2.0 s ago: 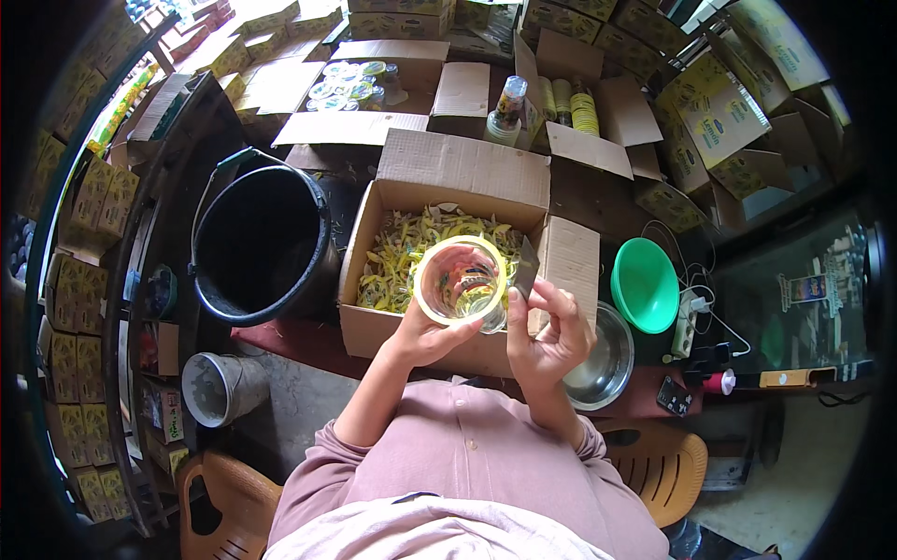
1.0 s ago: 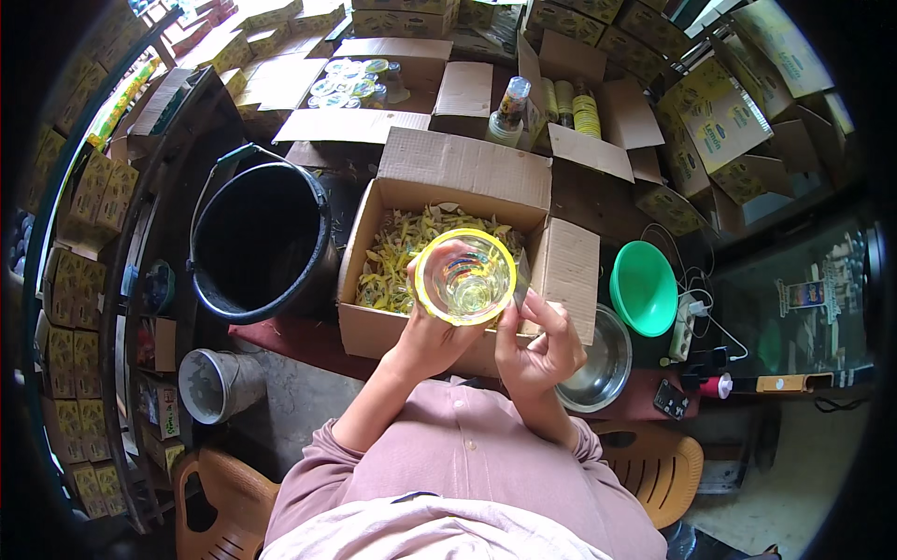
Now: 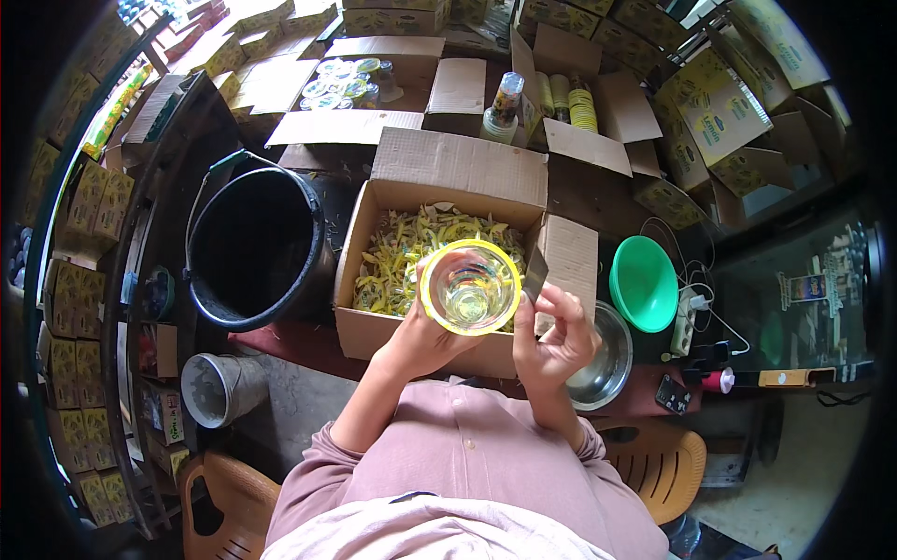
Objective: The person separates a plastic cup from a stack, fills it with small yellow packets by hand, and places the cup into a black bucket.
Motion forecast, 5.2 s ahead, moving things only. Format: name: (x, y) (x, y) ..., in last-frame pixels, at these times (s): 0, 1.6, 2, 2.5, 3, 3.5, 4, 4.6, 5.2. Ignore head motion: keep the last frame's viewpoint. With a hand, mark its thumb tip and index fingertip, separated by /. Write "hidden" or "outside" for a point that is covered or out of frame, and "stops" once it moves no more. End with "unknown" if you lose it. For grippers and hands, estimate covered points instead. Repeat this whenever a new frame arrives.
clear plastic cup with yellow rim: (469, 290) (466, 298) (469, 301) (472, 312) (472, 316) (471, 286) (472, 290) (469, 295) (469, 287)
small metal blade: (534, 276) (520, 287) (519, 281) (516, 273) (515, 269) (520, 276) (519, 277) (528, 265) (521, 270)
left hand: (491, 333)/(465, 255) (489, 338)/(471, 263) (485, 341)/(474, 269) (483, 351)/(480, 278) (474, 359)/(486, 282) (477, 322)/(467, 247) (494, 325)/(475, 252) (487, 330)/(477, 260) (460, 302)/(474, 249)
right hand: (521, 298)/(540, 288) (511, 310)/(525, 298) (513, 306)/(526, 293) (514, 301)/(524, 282) (510, 299)/(520, 281) (516, 296)/(528, 283) stops

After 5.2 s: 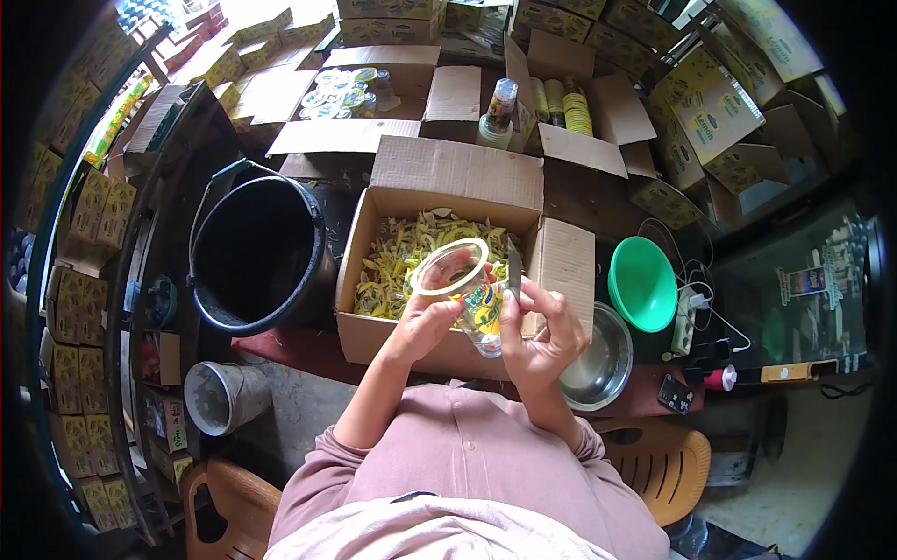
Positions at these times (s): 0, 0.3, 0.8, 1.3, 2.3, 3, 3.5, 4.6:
clear plastic cup with yellow rim: (465, 288) (466, 288) (471, 296) (467, 309) (467, 286) (464, 287) (465, 292) (457, 292)
left hand: (457, 304)/(469, 251) (473, 313)/(460, 252) (483, 327)/(469, 259) (474, 345)/(477, 273) (484, 318)/(461, 255) (484, 320)/(464, 253) (479, 327)/(463, 263) (481, 322)/(458, 256)

